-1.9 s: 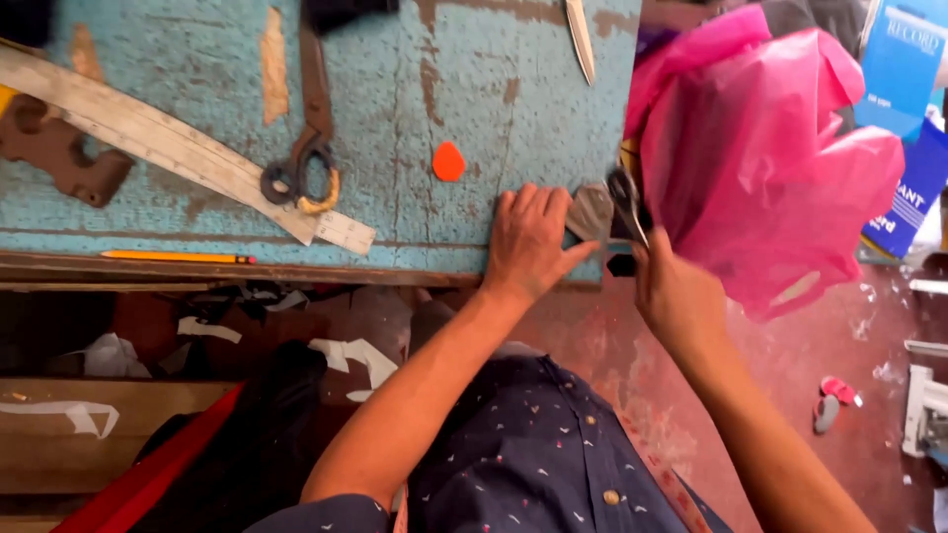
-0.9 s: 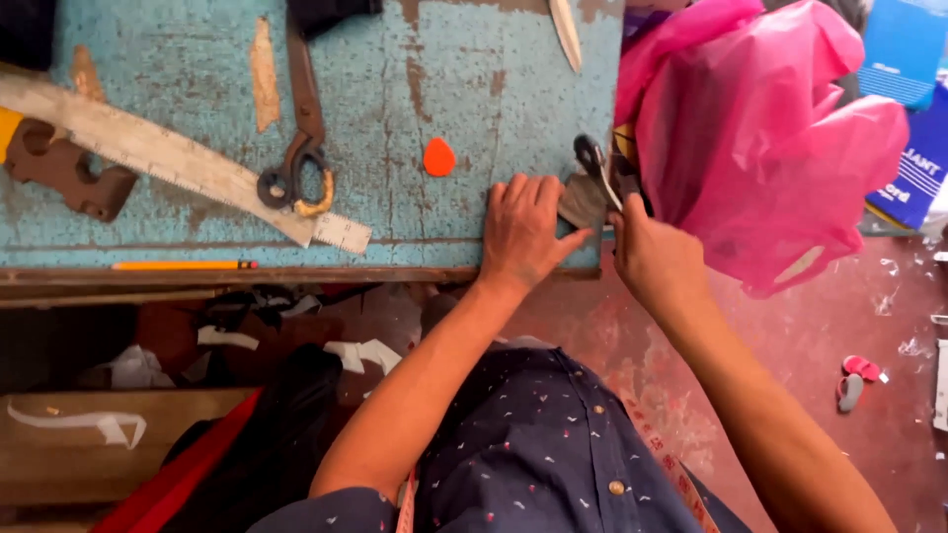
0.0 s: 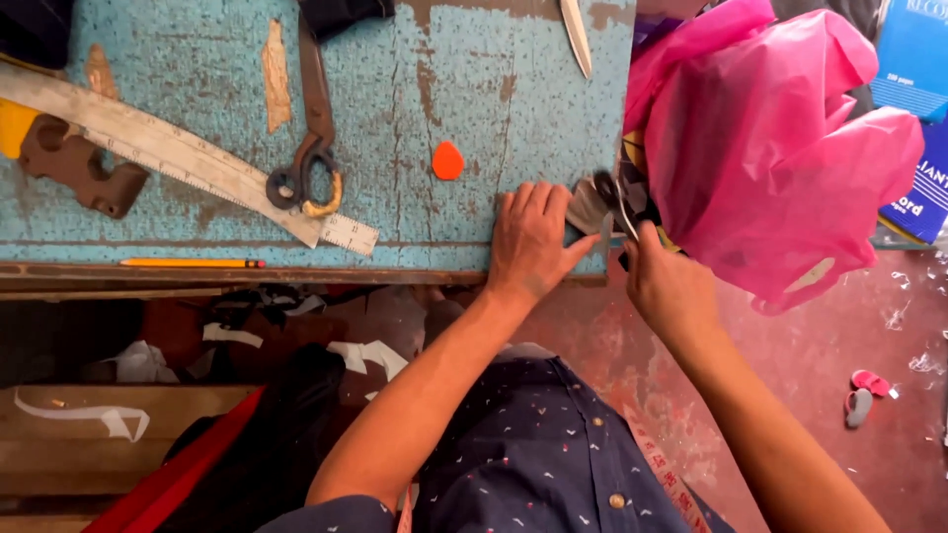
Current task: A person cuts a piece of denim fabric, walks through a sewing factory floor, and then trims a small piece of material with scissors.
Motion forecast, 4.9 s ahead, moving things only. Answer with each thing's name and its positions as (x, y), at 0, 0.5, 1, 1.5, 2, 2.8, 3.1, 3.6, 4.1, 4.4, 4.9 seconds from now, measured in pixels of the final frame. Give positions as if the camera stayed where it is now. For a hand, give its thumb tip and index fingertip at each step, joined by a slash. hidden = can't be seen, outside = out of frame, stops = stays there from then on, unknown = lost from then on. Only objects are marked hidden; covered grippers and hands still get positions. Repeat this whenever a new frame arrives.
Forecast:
black-handled scissors: (628, 227) (619, 205) (632, 232) (617, 202) (635, 230) (627, 223) (640, 230) (620, 200) (637, 236) (623, 199) (639, 230)
right hand: (628, 243)/(646, 247) (627, 233)/(642, 232) (631, 253)/(648, 257) (626, 232)/(640, 229) (634, 260)/(655, 261) (626, 241)/(643, 242) (635, 252)/(654, 257) (624, 231)/(642, 235) (633, 249)/(651, 256) (627, 227)/(646, 229) (636, 249)/(654, 244)

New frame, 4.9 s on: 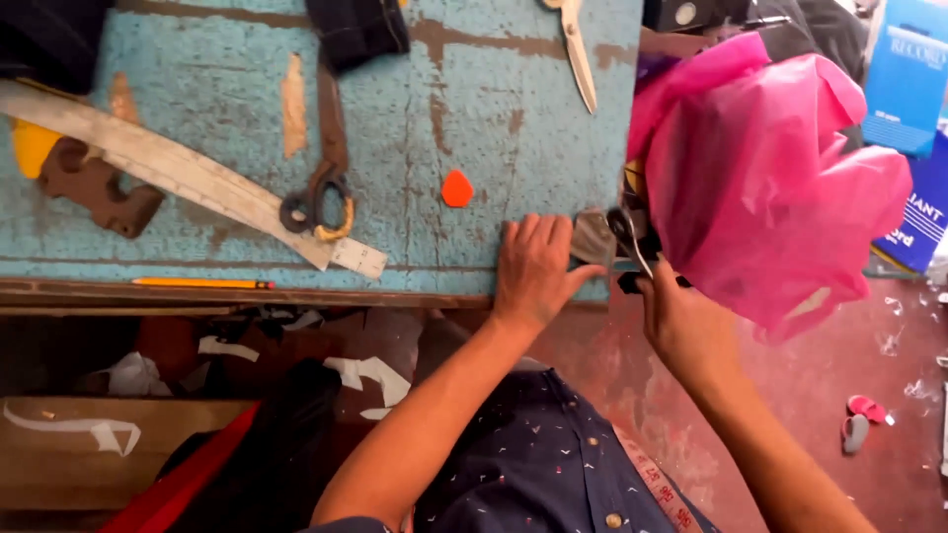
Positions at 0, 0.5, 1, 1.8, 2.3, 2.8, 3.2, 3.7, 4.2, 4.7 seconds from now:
black-handled scissors: (641, 259) (751, 218) (752, 227) (695, 271) (658, 265) (640, 268) (638, 274) (638, 273) (630, 260) (636, 252)
small grey-brown sharpening stone: (592, 237) hidden hidden hidden (614, 233) (592, 245) (595, 244) (592, 241) (592, 246) (590, 248)
left hand: (600, 280)/(562, 248) (670, 267)/(638, 245) (732, 234)/(717, 275) (699, 217)/(664, 283) (646, 252)/(683, 277) (601, 285)/(569, 234) (601, 276)/(568, 238) stops
right hand: (639, 277)/(656, 272) (762, 211)/(724, 215) (740, 232)/(702, 243) (676, 268)/(690, 235) (671, 293)/(679, 302) (638, 271)/(635, 267) (629, 271)/(630, 271) (631, 276)/(634, 273) (626, 265)/(631, 265) (624, 252)/(630, 255)

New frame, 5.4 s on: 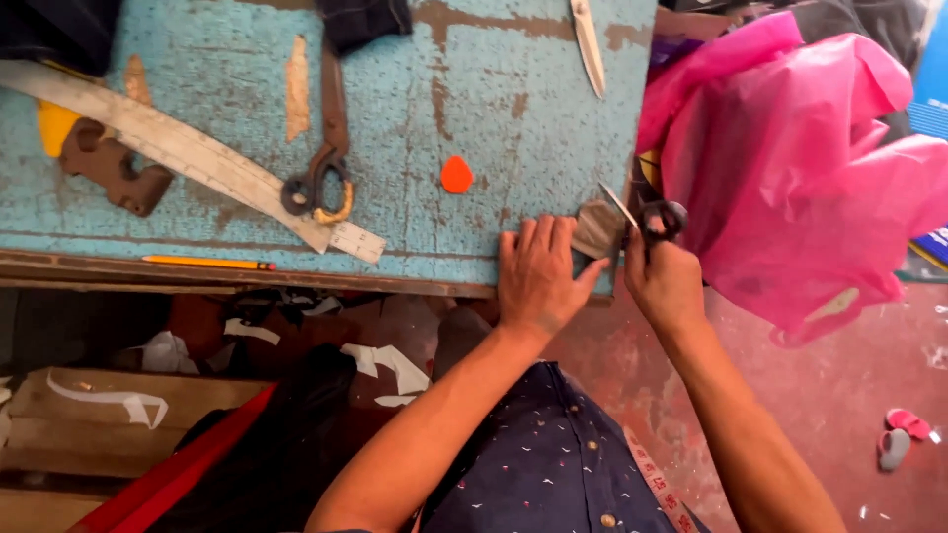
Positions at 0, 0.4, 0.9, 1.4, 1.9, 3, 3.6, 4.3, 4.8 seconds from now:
black-handled scissors: (643, 230) (635, 223) (662, 280) (650, 267) (637, 233) (652, 276) (645, 262) (641, 230) (652, 272)
right hand: (638, 246)/(649, 253) (633, 247)/(644, 249) (653, 272)/(656, 290) (641, 270)/(648, 277) (633, 246)/(637, 243) (645, 267)/(651, 278) (636, 259)/(639, 268) (635, 245)/(641, 256) (645, 270)/(649, 280)

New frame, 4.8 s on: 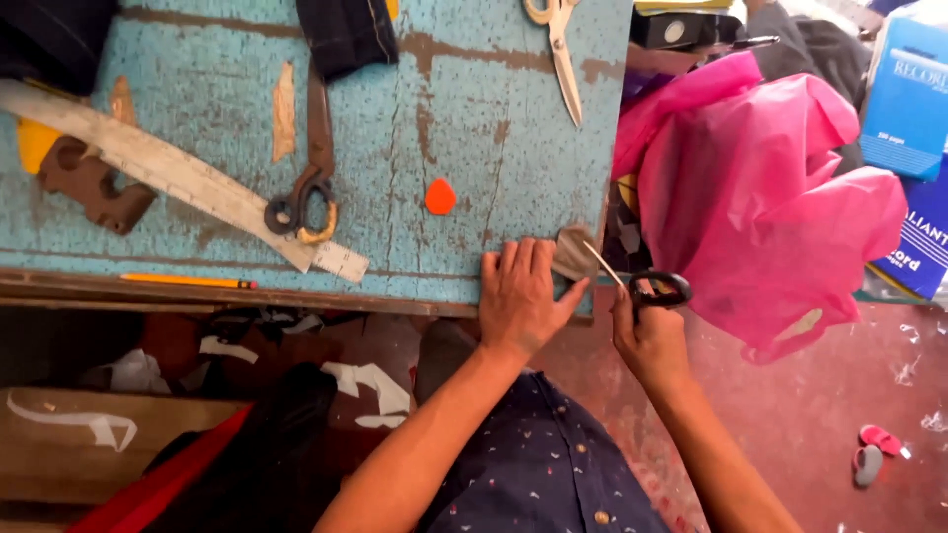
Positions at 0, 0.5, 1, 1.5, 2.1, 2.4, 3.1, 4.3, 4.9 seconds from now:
black-handled scissors: (628, 286) (624, 279) (613, 247) (627, 281) (611, 250) (620, 278) (627, 283) (620, 267) (629, 287)
right hand: (621, 284)/(626, 293) (615, 279)/(622, 290) (609, 262)/(616, 269) (614, 280)/(620, 285) (607, 263)/(614, 258) (611, 278)/(618, 281) (618, 283)/(623, 295) (609, 270)/(617, 278) (619, 290)/(621, 304)

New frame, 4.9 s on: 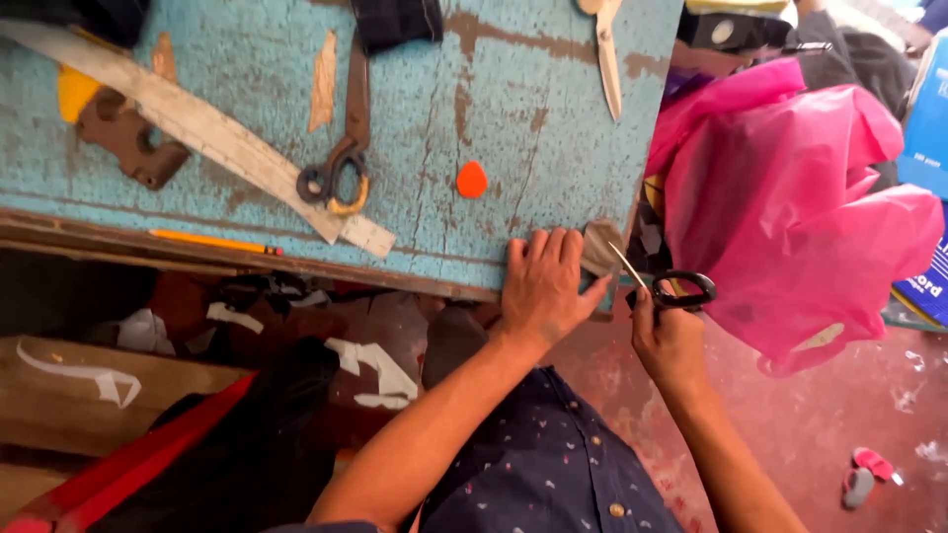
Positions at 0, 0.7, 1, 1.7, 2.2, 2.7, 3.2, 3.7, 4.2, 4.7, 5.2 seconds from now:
black-handled scissors: (652, 290) (641, 260) (639, 260) (645, 274) (633, 255) (653, 288) (642, 277) (640, 221) (533, 88) (532, 36) (521, 20)
cream-handled scissors: (606, 33) (606, 33) (606, 33) (606, 33) (606, 33) (606, 33) (606, 33) (606, 33) (606, 33) (647, 74) (699, 184)
small grey-brown sharpening stone: (600, 249) (602, 246) (604, 253) (605, 252) (599, 252) (604, 248) (604, 258) (597, 254) (556, 240) stops
left hand: (609, 285)/(576, 263) (611, 284)/(576, 262) (609, 284)/(577, 265) (607, 284)/(576, 262) (607, 285)/(576, 261) (611, 283)/(577, 262) (612, 285)/(579, 260) (599, 289)/(572, 259) (576, 253)/(524, 193) (565, 106)/(565, 48) (677, 213)/(654, 177)
right hand: (641, 292)/(642, 306) (635, 271)/(638, 293) (628, 261)/(636, 283) (633, 275)/(639, 296) (626, 261)/(632, 267) (640, 284)/(644, 296) (636, 274)/(641, 297) (629, 223)/(647, 243) (578, 87)/outside (670, 72)/(674, 50) (713, 185)/(703, 178)

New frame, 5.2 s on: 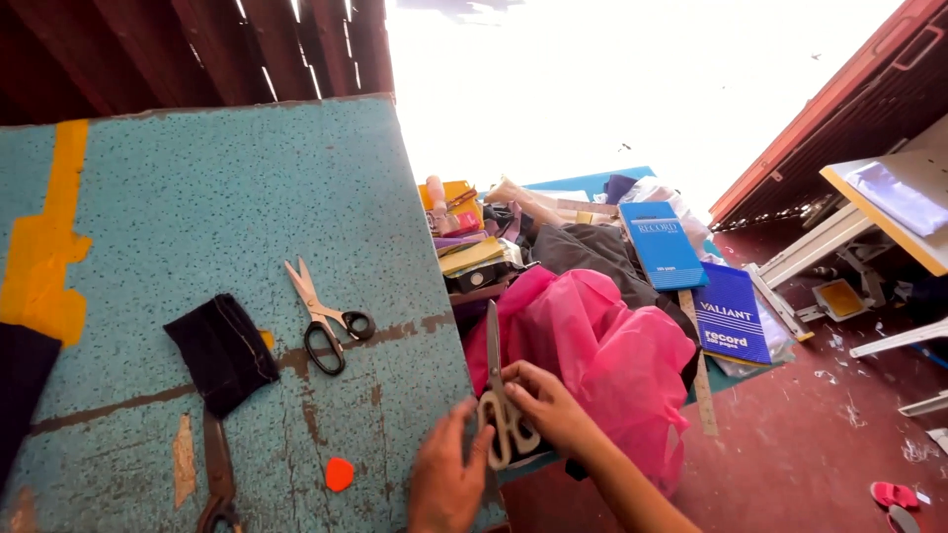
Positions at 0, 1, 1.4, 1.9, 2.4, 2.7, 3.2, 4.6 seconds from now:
cream-handled scissors: (496, 388) (553, 470) (531, 473) (503, 457) (525, 476) (516, 465) (538, 480) (520, 458)
small grey-brown sharpening stone: (424, 483) (426, 484) (451, 470) (456, 471) stops
left hand: (483, 424)/(462, 402) (450, 511)/(409, 455) (480, 492)/(427, 459) (476, 492)/(437, 476) (476, 496)/(436, 478) stops
right hand: (504, 385)/(497, 383) (556, 482)/(563, 492) (523, 484)/(530, 490) (501, 468)/(521, 481) (521, 484)/(535, 496) (509, 475)/(529, 489) (528, 485)/(548, 504) (517, 467)/(535, 480)

